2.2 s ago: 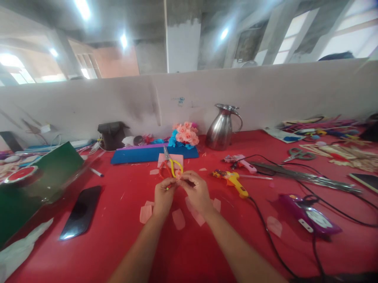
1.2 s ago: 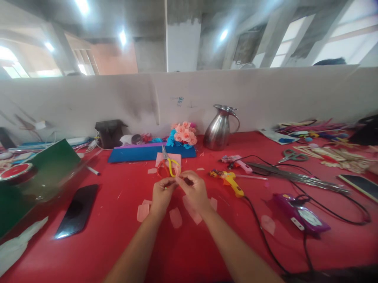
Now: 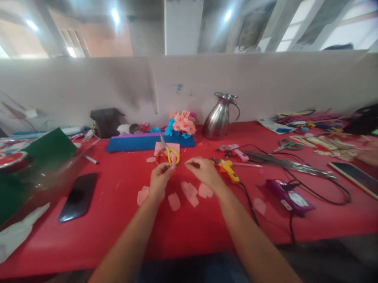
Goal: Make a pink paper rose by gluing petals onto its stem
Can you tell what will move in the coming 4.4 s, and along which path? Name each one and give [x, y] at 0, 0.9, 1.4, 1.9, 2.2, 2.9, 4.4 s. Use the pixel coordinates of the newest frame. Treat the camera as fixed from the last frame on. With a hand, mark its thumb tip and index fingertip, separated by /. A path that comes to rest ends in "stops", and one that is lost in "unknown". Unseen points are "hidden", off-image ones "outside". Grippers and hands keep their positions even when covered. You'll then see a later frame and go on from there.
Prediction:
pink paper rosebud on stem: [174, 160] [173, 159] [171, 160] [176, 165] [177, 170] stops
yellow glue gun: [228, 168] [228, 168] [228, 168] [228, 168] [228, 168] [225, 169] [202, 179]
pink paper petal: [185, 188] [185, 188] [185, 188] [180, 186] [181, 178] [179, 181] [176, 182]
left hand: [175, 168]/[174, 167] [173, 167]/[173, 167] [173, 168]/[171, 169] [179, 176]/[177, 173] [183, 177]/[180, 177] [177, 178]/[175, 180] [175, 182]/[175, 181]
right hand: [187, 166]/[184, 168] [185, 180]/[183, 179] [199, 178]/[197, 179] [180, 184]/[182, 186] [183, 175]/[180, 174] [220, 172]/[221, 168] [201, 188]/[198, 181]

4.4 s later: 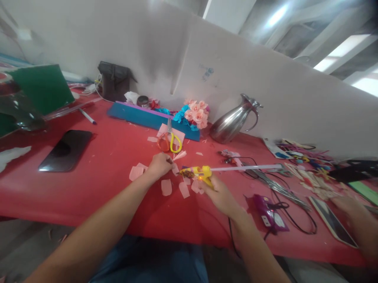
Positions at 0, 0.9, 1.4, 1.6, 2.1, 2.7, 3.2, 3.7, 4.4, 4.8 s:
pink paper rosebud on stem: [180, 156] [180, 157] [180, 157] [180, 157] [179, 149] [183, 156] [182, 143] [184, 147] [184, 149] [185, 151]
yellow glue gun: [203, 174] [202, 173] [204, 172] [205, 171] [225, 170] [227, 173] stops
pink paper petal: [175, 168] [175, 169] [176, 169] [176, 170] [183, 163] [188, 163] [201, 151] stops
left hand: [173, 167]/[173, 167] [171, 170]/[173, 168] [172, 170]/[174, 169] [173, 169]/[174, 169] [180, 163]/[179, 163] [180, 165]/[177, 165] [180, 149]/[180, 154] [183, 155]/[181, 156] [184, 156]/[180, 157] [185, 159]/[181, 159]
right hand: [200, 181]/[197, 174] [199, 179]/[197, 171] [200, 178]/[198, 170] [201, 176]/[200, 171] [227, 170]/[227, 176] [185, 168]/[184, 169] [195, 150]/[191, 156] [196, 150]/[189, 156] stops

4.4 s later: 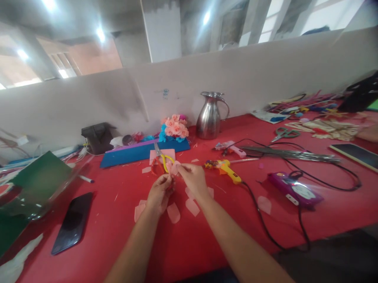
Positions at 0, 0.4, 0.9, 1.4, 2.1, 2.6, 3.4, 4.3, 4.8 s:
right hand: [179, 164]/[177, 173] [178, 166]/[176, 173] [177, 166]/[175, 174] [177, 165]/[174, 174] [176, 165]/[173, 173] [178, 165]/[174, 168] [172, 174]/[167, 173] [173, 173]/[171, 174] [173, 173]/[171, 175]

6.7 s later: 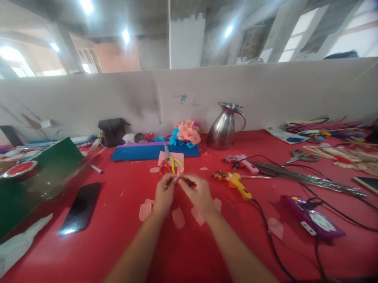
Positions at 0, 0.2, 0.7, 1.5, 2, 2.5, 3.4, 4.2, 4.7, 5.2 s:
pink paper rosebud on stem: [179, 174] [179, 174] [179, 175] [179, 175] [177, 178] [178, 178] [177, 180] [185, 183] [187, 186] [189, 188]
left hand: [178, 178]/[180, 178] [180, 179]/[183, 179] [180, 180]/[182, 178] [184, 184]/[184, 177] [180, 181]/[181, 179] [182, 184]/[182, 178] [180, 184]/[180, 181] [182, 184]/[186, 184] [183, 186]/[188, 186] [184, 188]/[187, 188]
right hand: [181, 180]/[177, 177] [181, 180]/[178, 177] [182, 181]/[178, 178] [184, 180]/[179, 183] [180, 180]/[177, 185] [179, 182]/[176, 183] [177, 184]/[174, 185] [191, 175]/[185, 176] [193, 183]/[190, 184] [195, 184]/[196, 188]

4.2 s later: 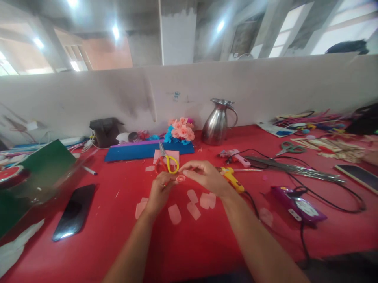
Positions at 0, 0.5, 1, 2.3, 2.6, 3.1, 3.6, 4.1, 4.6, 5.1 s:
pink paper rosebud on stem: [180, 179] [181, 182] [184, 184] [172, 174] [171, 173] [161, 167] [157, 169] [169, 178] [167, 177] [171, 180]
pink paper petal: [193, 196] [193, 196] [193, 196] hidden hidden hidden [191, 195] [184, 194] [181, 187] [186, 193]
left hand: [177, 180]/[181, 180] [178, 183]/[183, 182] [179, 184]/[182, 184] [177, 179]/[178, 176] [176, 179]/[176, 176] [167, 173]/[167, 173] [168, 175]/[167, 175] [182, 185]/[182, 184] [183, 185]/[178, 185] [187, 189]/[182, 190]
right hand: [184, 171]/[180, 173] [187, 179]/[184, 181] [190, 180]/[190, 184] [178, 177]/[175, 176] [182, 176]/[178, 176] [173, 208]/[173, 204] [190, 202]/[189, 203] [192, 194]/[190, 196] [193, 182]/[190, 181] [195, 186]/[194, 189]

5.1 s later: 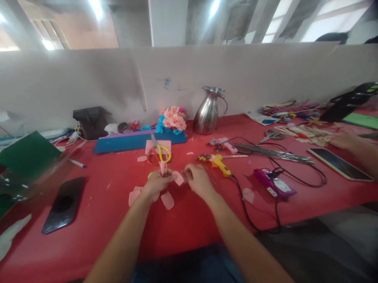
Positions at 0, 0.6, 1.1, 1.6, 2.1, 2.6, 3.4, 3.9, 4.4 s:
pink paper rosebud on stem: [163, 167] [165, 168] [150, 160] [153, 160] [159, 165] [157, 166] [157, 165] [157, 167] [163, 164]
pink paper petal: [178, 178] [178, 172] hidden hidden hidden hidden hidden [164, 183] [165, 184]
pink paper petal: [168, 200] [168, 200] [165, 200] [166, 183] [164, 184] [165, 183] [166, 182] [176, 166] [174, 174]
left hand: [179, 175]/[174, 176] [176, 174]/[173, 167] [163, 165]/[162, 165] [164, 169]/[164, 167] [165, 173]/[164, 176] [163, 179]/[164, 175] [161, 183]/[163, 172] [160, 183]/[162, 175] [172, 170]/[171, 163]
right hand: [187, 172]/[185, 175] [181, 176]/[179, 169] [169, 198]/[169, 205] [173, 182]/[170, 183] [171, 180]/[170, 183] [171, 180]/[169, 183] [171, 180]/[170, 182] [177, 167]/[180, 169] [174, 170]/[179, 173]

